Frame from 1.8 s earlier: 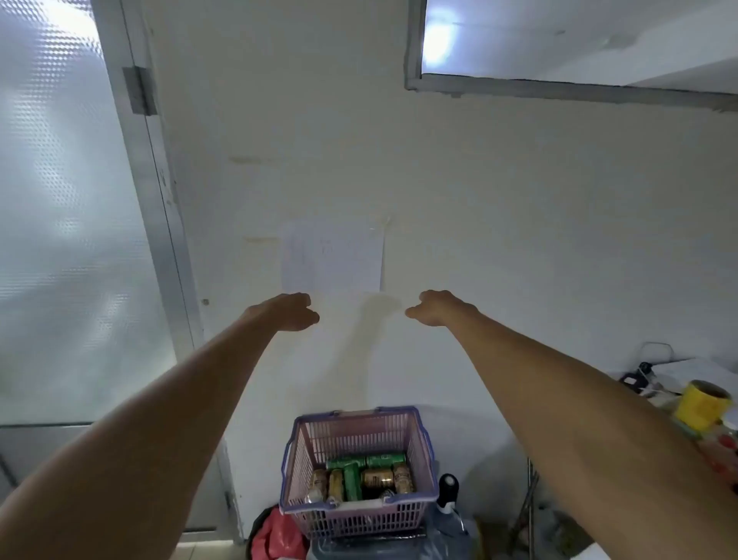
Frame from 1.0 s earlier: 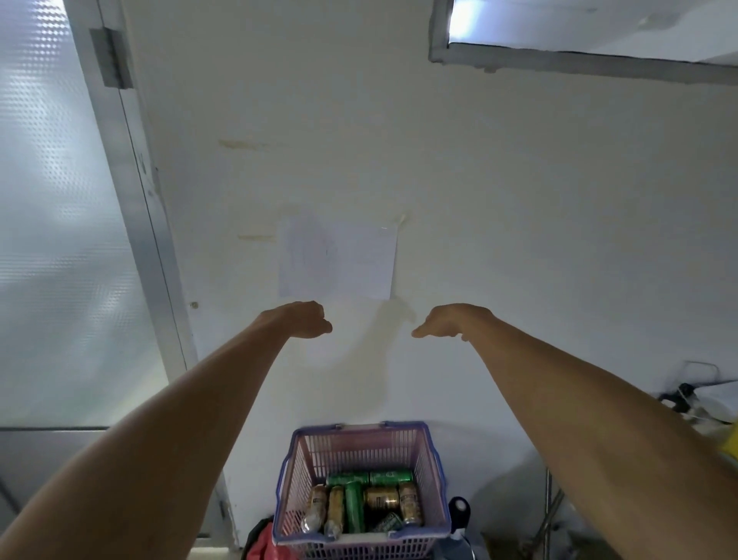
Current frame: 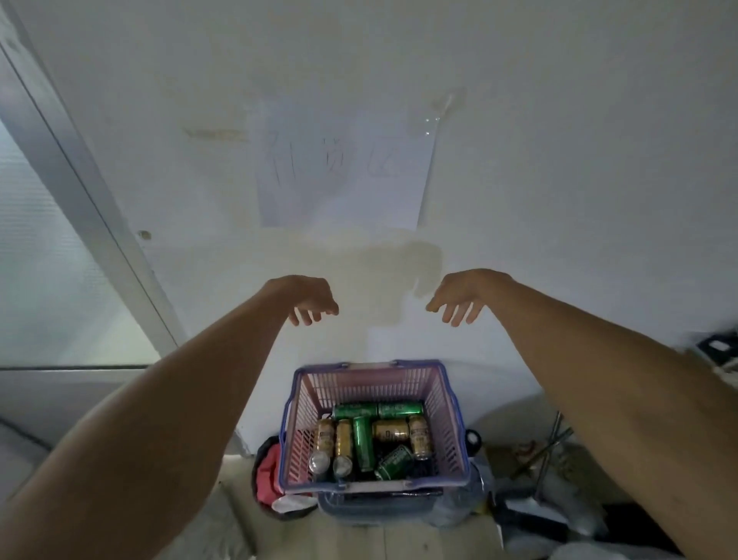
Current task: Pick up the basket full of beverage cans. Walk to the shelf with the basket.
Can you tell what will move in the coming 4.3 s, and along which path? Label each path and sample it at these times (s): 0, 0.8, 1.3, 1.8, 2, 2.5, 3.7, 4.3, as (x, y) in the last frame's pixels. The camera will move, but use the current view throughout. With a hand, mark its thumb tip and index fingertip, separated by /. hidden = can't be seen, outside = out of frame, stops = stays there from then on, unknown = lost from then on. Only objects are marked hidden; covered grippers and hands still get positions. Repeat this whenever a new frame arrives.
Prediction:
pink shopping basket with blue handles: (372, 430) (373, 431) (375, 427) (374, 417) (376, 414) (370, 417) outside outside
tall green Sprite can: (363, 443) (363, 443) (363, 443) (363, 438) (363, 436) (362, 430) hidden outside
tall green Sprite can: (400, 410) (400, 410) (400, 410) (400, 410) (400, 410) (416, 422) outside outside
tall green Sprite can: (355, 411) (355, 411) (355, 411) (355, 411) (355, 411) (360, 415) outside outside
tall green Sprite can: (319, 463) (319, 463) (319, 463) (319, 463) (318, 462) (316, 459) outside outside
green Tsingtao beer can: (343, 466) (343, 466) (343, 466) hidden hidden hidden hidden outside
gold beer can: (344, 439) (344, 439) (344, 439) (344, 439) (344, 439) (345, 443) outside outside
green Tsingtao beer can: (394, 463) (394, 463) (394, 463) (394, 463) hidden hidden outside outside
left hand: (335, 312)/(325, 315) (308, 447)/(299, 448) (312, 419)/(310, 429) (379, 401)/(386, 421) (381, 413)/(383, 423) (387, 436)/(381, 428) outside unknown
right hand: (429, 313)/(439, 315) (435, 422)/(444, 413) (437, 391)/(436, 401) (357, 385)/(362, 408) (352, 388)/(357, 411) (368, 392)/(373, 397) outside unknown

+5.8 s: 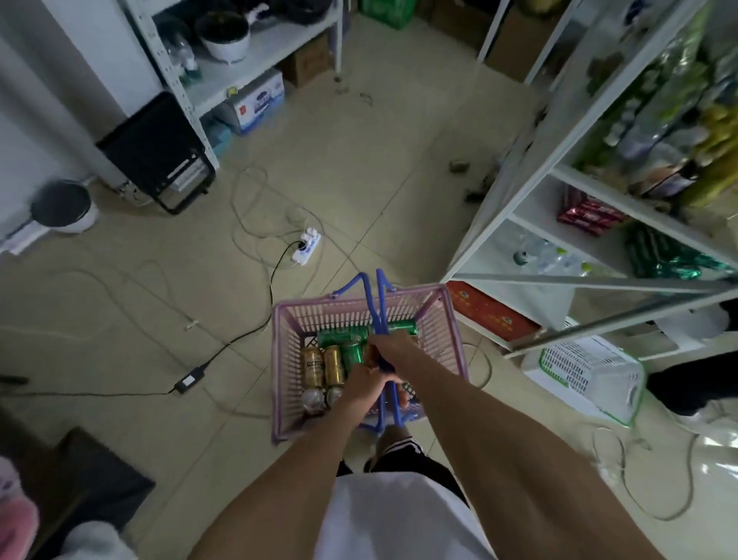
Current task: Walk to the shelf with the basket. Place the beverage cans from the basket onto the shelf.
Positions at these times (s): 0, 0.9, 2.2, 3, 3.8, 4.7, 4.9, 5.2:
pink shopping basket with blue handles: (367, 358) (387, 181) (467, 51) (460, 93) (447, 185) (439, 212) (446, 209) (447, 204)
tall green Sprite can: (353, 356) hidden hidden (458, 93) (448, 182) (438, 208) (444, 205) (447, 200)
tall green Sprite can: (399, 329) (415, 176) (488, 64) (462, 120) (451, 203) (442, 230) (448, 226) (451, 221)
tall green Sprite can: (343, 336) (363, 175) (464, 45) (473, 101) (461, 187) (453, 212) (459, 209) (461, 204)
tall green Sprite can: (312, 400) hidden (424, 56) (445, 91) (443, 173) (434, 195) (440, 193) (442, 190)
green Tsingtao beer can: (336, 396) hidden hidden hidden (440, 178) (429, 201) (435, 200) (438, 196)
gold beer can: hidden hidden (480, 66) (456, 107) (447, 193) (438, 220) (444, 217) (447, 211)
gold beer can: (333, 365) hidden (452, 51) (462, 93) (453, 180) (444, 204) (450, 201) (453, 197)
green Tsingtao beer can: hidden (398, 228) (450, 87) (433, 112) (431, 196) (419, 221) (426, 220) (429, 215)
left hand: (398, 387)/(398, 379) (391, 198)/(387, 189) (455, 66)/(461, 63) (452, 83)/(453, 80) (445, 166)/(447, 165) (433, 180)/(436, 180) (434, 177)/(435, 179) (439, 173)/(442, 171)
right hand: (366, 339)/(370, 347) (367, 179)/(369, 186) (457, 56)/(455, 57) (453, 118)/(445, 119) (438, 209)/(432, 209) (408, 216)/(388, 234) (413, 214)/(396, 230) (413, 212)/(408, 223)

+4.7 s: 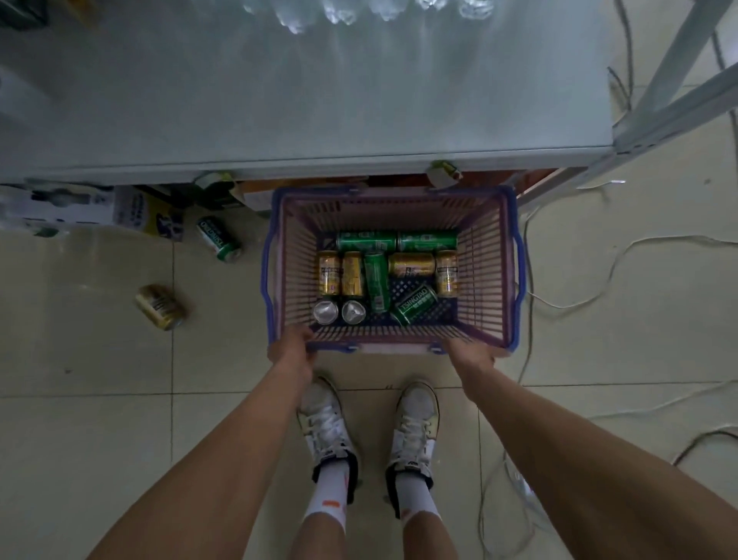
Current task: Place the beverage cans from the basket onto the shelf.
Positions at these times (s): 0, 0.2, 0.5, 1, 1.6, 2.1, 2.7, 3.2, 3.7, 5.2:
pink shopping basket with blue handles: (393, 271) (387, 258) (386, 258) (368, 269) stops
tall green Sprite can: (377, 281) (371, 270) (369, 267) (373, 276) (373, 276) (368, 259) (335, 233) (253, 83) (248, 39) (254, 68)
tall green Sprite can: (427, 241) (421, 230) (419, 227) (421, 231) (423, 236) (415, 241) (402, 218) (395, 74) (348, 24) outside
tall green Sprite can: (367, 241) (361, 231) (357, 227) (366, 233) stops
green Tsingtao beer can: (353, 312) (348, 300) stops
gold beer can: (411, 264) (406, 253) (404, 251) (400, 272) stops
gold beer can: (353, 274) (346, 263) (344, 261) (347, 267) stops
left hand: (312, 337)/(308, 331) (303, 339)/(302, 333) (293, 333)/(285, 330) (371, 265)/(346, 265) (399, 272)/(361, 236) (378, 270)/(367, 242) (338, 249)/(348, 219) (263, 54)/(235, 7) (293, 95)/(263, 45) (338, 240)/(323, 238)
right hand: (439, 334)/(481, 348) (437, 327)/(503, 339) (445, 327)/(483, 322) (415, 282)/(424, 267) (414, 249)/(416, 217) (420, 254)/(420, 227) (407, 238)/(398, 198) (377, 110)/(385, 77) (320, 67)/(342, 22) (336, 159)/(340, 168)

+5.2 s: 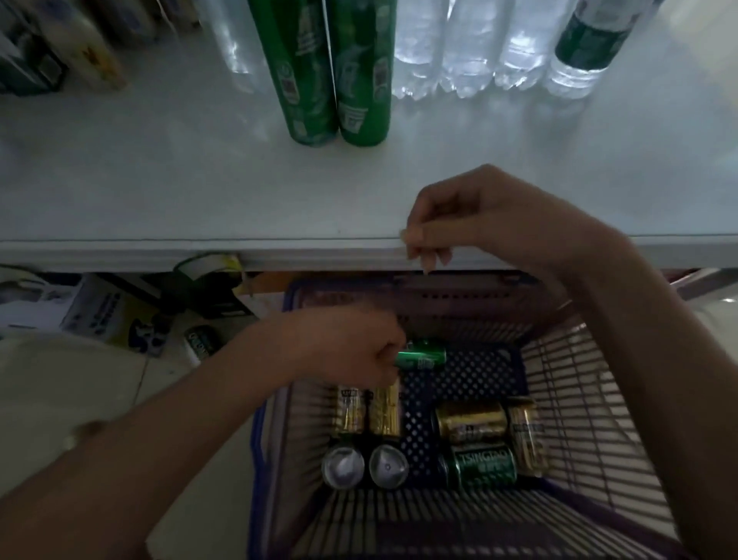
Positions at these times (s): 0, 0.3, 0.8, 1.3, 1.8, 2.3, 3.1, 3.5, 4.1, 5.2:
tall green Sprite can: (417, 356) (417, 356) (392, 355) (405, 356) (474, 338) (543, 235) (583, 105) (558, 103) (533, 103) (508, 68)
tall green Sprite can: (344, 465) (344, 465) (338, 472) (353, 450) (364, 404) (403, 348) (386, 121) (388, 68) (446, 81) (448, 52)
left hand: (393, 368)/(370, 364) (379, 394)/(370, 382) (362, 498)/(353, 458) (369, 452)/(376, 406) (365, 414)/(368, 368) (383, 334)/(396, 296) (331, 91)/(336, 94) (377, 53)/(337, 31) (465, 102)/(417, 46) (431, 160)/(424, 137)
right hand: (412, 236)/(414, 251) (410, 362)/(404, 369) (409, 379)/(399, 337) (426, 366)/(413, 324) (477, 379)/(465, 293) (556, 277)/(549, 197) (556, 139)/(607, 75) (530, 139)/(590, 69) (487, 180)/(509, 132) (504, 148)/(523, 98)

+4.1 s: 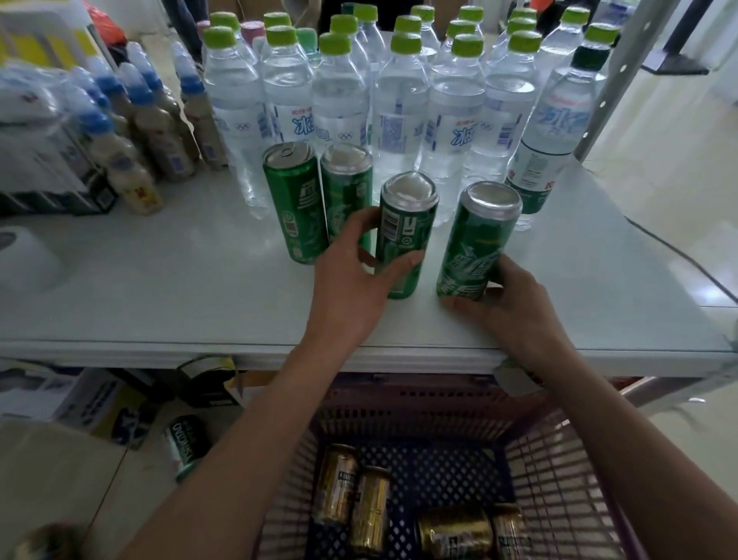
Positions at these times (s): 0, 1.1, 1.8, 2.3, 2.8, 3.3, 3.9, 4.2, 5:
tall green Sprite can: (476, 242) (457, 215) (452, 211) (449, 209) (450, 201) stops
tall green Sprite can: (404, 236) (408, 212) (403, 209) stops
gold beer can: (454, 532) (454, 532) (454, 532) (454, 532) (454, 532) (454, 532) (446, 531) (447, 527) (429, 465)
left hand: (419, 249)/(384, 208) (401, 280)/(395, 262) (406, 299)/(410, 256) (403, 304)/(407, 252) (446, 438)/(447, 442) (362, 525)/(378, 500) outside outside outside/(376, 539)
right hand: (445, 299)/(461, 261) (459, 273)/(471, 236) (457, 276)/(462, 226) (454, 284)/(458, 232) (477, 339)/(464, 343) (476, 544)/(468, 527) (464, 546)/(438, 506) (471, 556)/(434, 492) (439, 509)/(419, 432)

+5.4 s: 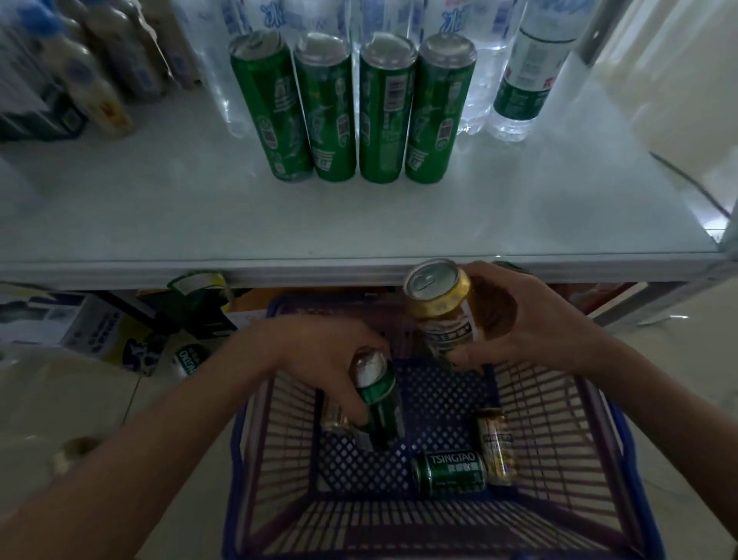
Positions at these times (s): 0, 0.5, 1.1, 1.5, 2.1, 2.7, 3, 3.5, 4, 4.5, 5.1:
green Tsingtao beer can: (376, 401) (384, 261) (429, 160) (478, 149) (495, 144) (484, 127) (481, 128) (481, 137) stops
gold beer can: (445, 314) (477, 228) (538, 164) (548, 162) (549, 144) (539, 142) stops
gold beer can: (374, 413) (374, 413) (374, 413) (374, 413) (374, 413) (374, 413) (374, 413) (374, 413) (374, 413) (375, 413) (396, 414)
green Tsingtao beer can: (449, 472) (449, 472) (449, 472) (449, 472) (449, 472) (449, 472) (449, 472) (449, 472) (449, 472) (443, 474) (435, 447)
left hand: (373, 418)/(391, 376) (381, 266)/(384, 231) (456, 160)/(433, 127) (524, 153)/(470, 111) (540, 133)/(504, 66) (518, 129)/(496, 63) (505, 139)/(496, 65) (455, 287)/(457, 284) (355, 385)/(352, 385) (386, 417)/(372, 411) (409, 427)/(386, 399)
right hand: (453, 357)/(442, 282) (474, 271)/(480, 202) (514, 201)/(550, 152) (520, 193)/(570, 138) (522, 173)/(562, 136) (514, 179)/(548, 145) (509, 177)/(546, 141) (519, 217)/(531, 217) (462, 435)/(464, 424) (458, 483)/(438, 455) (453, 474)/(423, 416)

